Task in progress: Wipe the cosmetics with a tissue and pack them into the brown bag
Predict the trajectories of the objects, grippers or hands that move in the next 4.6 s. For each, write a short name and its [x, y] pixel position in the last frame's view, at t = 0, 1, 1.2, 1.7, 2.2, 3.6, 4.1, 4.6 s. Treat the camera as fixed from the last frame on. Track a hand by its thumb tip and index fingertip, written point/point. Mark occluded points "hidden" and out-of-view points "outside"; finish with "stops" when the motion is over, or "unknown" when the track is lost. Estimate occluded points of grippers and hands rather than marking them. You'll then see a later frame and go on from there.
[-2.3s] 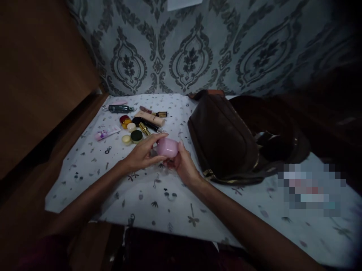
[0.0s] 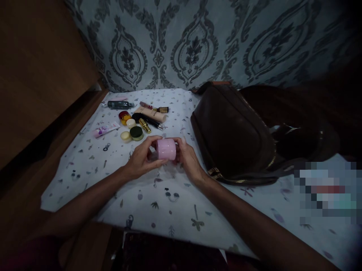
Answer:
pink cosmetic jar: [166, 149] [166, 150] [166, 150] [165, 146] [172, 143] [168, 149] [168, 154] [166, 150]
white tissue: hidden hidden hidden hidden [147, 155] [157, 145] [162, 147] [158, 144]
left hand: [167, 161]/[162, 140] [167, 163]/[165, 139] [168, 163]/[165, 140] [166, 163]/[159, 133] [148, 157]/[150, 153] [160, 154]/[163, 143] [164, 161]/[168, 148] [161, 153]/[165, 143]
right hand: [178, 138]/[164, 141] [176, 140]/[165, 142] [171, 142]/[166, 144] [167, 148]/[163, 144] [164, 149]/[170, 140] [159, 155]/[160, 148] [157, 162]/[160, 151] [160, 157]/[161, 146]

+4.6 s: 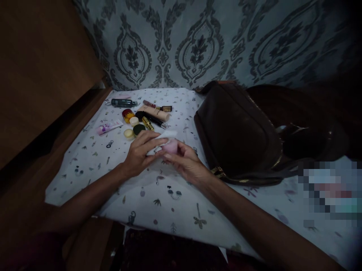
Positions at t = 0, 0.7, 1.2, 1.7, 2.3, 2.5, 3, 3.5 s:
pink cosmetic jar: [170, 148] [164, 144] [165, 148] [165, 147] [164, 147] [163, 145] [172, 146] [168, 142]
white tissue: [162, 142] [153, 146] [156, 144] [152, 148] [154, 149] [152, 146] [159, 155] [156, 146]
left hand: [165, 151]/[169, 140] [170, 158]/[164, 130] [164, 152]/[169, 134] [167, 154]/[168, 135] [168, 161]/[169, 135] [166, 155]/[167, 137] [167, 161]/[176, 143] [166, 153]/[166, 133]
right hand: [164, 154]/[165, 143] [168, 153]/[164, 137] [167, 147]/[168, 145] [171, 143]/[167, 142] [168, 147]/[167, 147] [167, 148]/[164, 143] [176, 137]/[170, 141] [170, 145]/[172, 139]

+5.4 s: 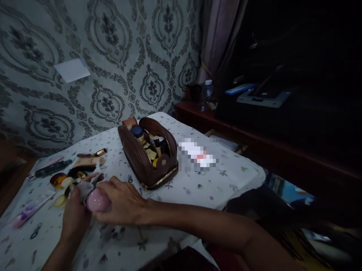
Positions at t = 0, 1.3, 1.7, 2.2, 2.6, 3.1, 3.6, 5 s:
pink cosmetic jar: [98, 200] [95, 224] [105, 203] [104, 197] [106, 194] [104, 193] [105, 198] [107, 195]
white tissue: hidden [89, 200] [96, 196] [91, 199] [92, 201] [86, 199] [90, 196] [91, 207]
right hand: [92, 221]/[94, 192] [100, 232]/[91, 213] [103, 212]/[104, 192] [106, 206]/[106, 187] [107, 201]/[107, 183] [104, 201]/[106, 182] [108, 207]/[102, 190] [111, 203]/[104, 186]

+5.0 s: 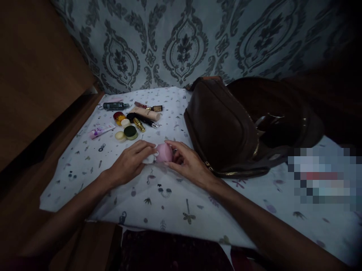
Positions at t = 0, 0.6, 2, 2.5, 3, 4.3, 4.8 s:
white tissue: [150, 157] [155, 159] [150, 159] [153, 162] [152, 162] [151, 156] [160, 159]
left hand: [142, 156]/[158, 153] [144, 159]/[162, 157] [144, 159]/[158, 155] [148, 162]/[161, 158] [149, 162]/[161, 158] [143, 159]/[155, 154] [156, 166]/[169, 146]
right hand: [166, 163]/[163, 143] [164, 163]/[163, 143] [163, 165]/[163, 149] [160, 167]/[163, 151] [164, 166]/[159, 146] stops

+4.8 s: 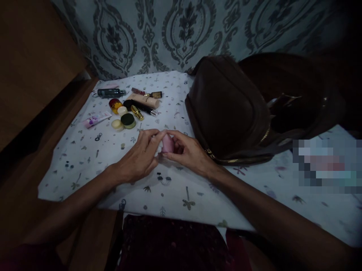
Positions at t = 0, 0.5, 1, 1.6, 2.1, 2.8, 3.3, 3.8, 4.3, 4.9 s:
pink cosmetic jar: [167, 145] [164, 145] [165, 141] [164, 144] [165, 141] [167, 140] [168, 139] [171, 133] [171, 129] [206, 113]
left hand: [156, 154]/[170, 133] [152, 144]/[157, 140] [147, 143]/[154, 138] [152, 145]/[158, 139] [153, 139]/[159, 135] [153, 139]/[160, 134] [153, 140]/[160, 136] [160, 150]/[169, 147] [154, 145]/[159, 142] [156, 141]/[155, 137]
right hand: [162, 155]/[161, 132] [164, 155]/[160, 131] [166, 154]/[162, 130] [163, 155]/[159, 129] [163, 151]/[163, 129] [163, 150]/[165, 132] [165, 149]/[166, 127] [169, 137]/[172, 130] [180, 124]/[176, 134] [218, 133]/[224, 69]

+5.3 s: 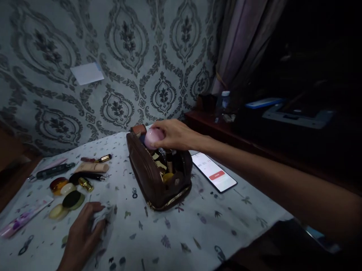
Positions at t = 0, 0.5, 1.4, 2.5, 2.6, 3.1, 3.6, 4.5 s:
pink cosmetic jar: [153, 138] [150, 149] [153, 149] [153, 149] [153, 149] [153, 149] [153, 149] hidden
white tissue: [105, 216] [111, 211] [124, 204] [42, 263] [42, 263] [42, 263] [42, 263] [59, 237]
black tube with silver cap: [92, 176] [92, 176] [92, 176] [92, 176] [92, 176] [97, 184] [105, 196] [113, 223]
left hand: [101, 217]/[102, 211] [102, 218]/[102, 210] [106, 215]/[104, 208] [93, 221]/[94, 202] [87, 213]/[91, 200] [98, 178]/[104, 175] [91, 190]/[94, 188] [79, 226]/[84, 220]
right hand: [153, 145]/[151, 133] [151, 149]/[151, 146] [180, 141]/[174, 148] [126, 249]/[120, 266] [120, 250]/[115, 267] [107, 230]/[104, 236] [112, 216]/[113, 192] [116, 238]/[107, 225]

